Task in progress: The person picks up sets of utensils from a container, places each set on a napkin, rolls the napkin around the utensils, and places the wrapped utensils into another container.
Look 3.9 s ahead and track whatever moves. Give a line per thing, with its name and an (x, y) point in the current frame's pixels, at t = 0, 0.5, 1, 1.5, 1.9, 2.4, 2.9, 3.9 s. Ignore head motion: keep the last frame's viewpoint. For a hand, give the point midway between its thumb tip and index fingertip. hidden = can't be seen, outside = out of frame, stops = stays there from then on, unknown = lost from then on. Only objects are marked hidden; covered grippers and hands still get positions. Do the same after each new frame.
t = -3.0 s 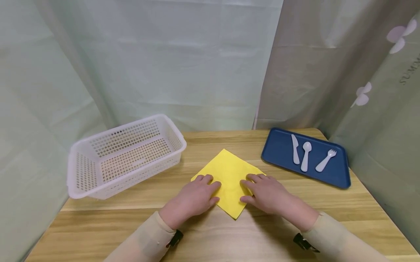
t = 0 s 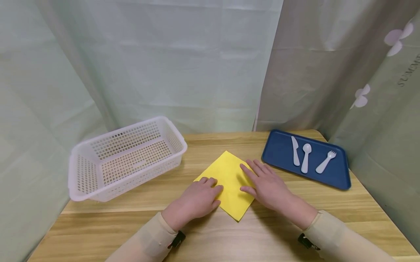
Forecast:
right hand: (235, 178) (239, 173) (244, 168) (247, 164) (251, 162) (256, 159) (263, 155) (273, 152)

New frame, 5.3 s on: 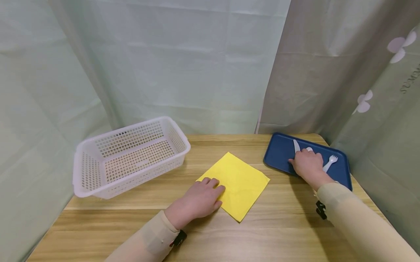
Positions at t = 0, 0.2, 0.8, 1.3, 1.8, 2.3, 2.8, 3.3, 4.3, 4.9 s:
white plastic knife: (297, 149) (297, 149) (297, 149) (296, 148) (296, 153) (295, 154) (294, 155) (293, 154) (280, 152) (268, 153)
right hand: (289, 161) (289, 161) (292, 160) (292, 158) (293, 160) (292, 161) (290, 161) (289, 160) (274, 157) (261, 160)

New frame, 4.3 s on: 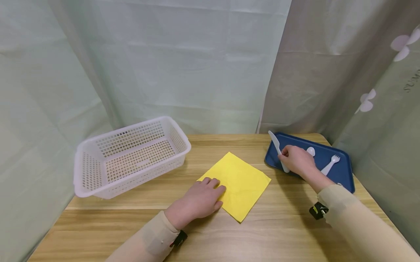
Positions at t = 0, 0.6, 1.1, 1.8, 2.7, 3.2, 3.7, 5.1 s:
white plastic knife: (280, 153) (268, 154) (257, 159) (244, 163) (235, 168) stops
right hand: (275, 157) (261, 160) (250, 164) (238, 169) (228, 173) (228, 173) (228, 173) (227, 184)

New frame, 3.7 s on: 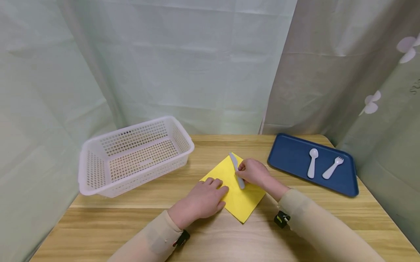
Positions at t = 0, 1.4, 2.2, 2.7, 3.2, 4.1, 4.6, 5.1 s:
right hand: (230, 174) (230, 184) stops

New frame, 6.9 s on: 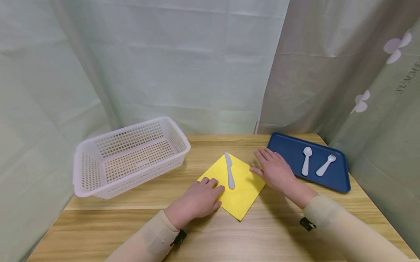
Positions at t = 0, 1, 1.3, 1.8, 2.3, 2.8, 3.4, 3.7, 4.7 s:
right hand: (246, 161) (257, 157) (261, 156) (267, 155) (273, 153) (279, 154) (283, 154) unknown

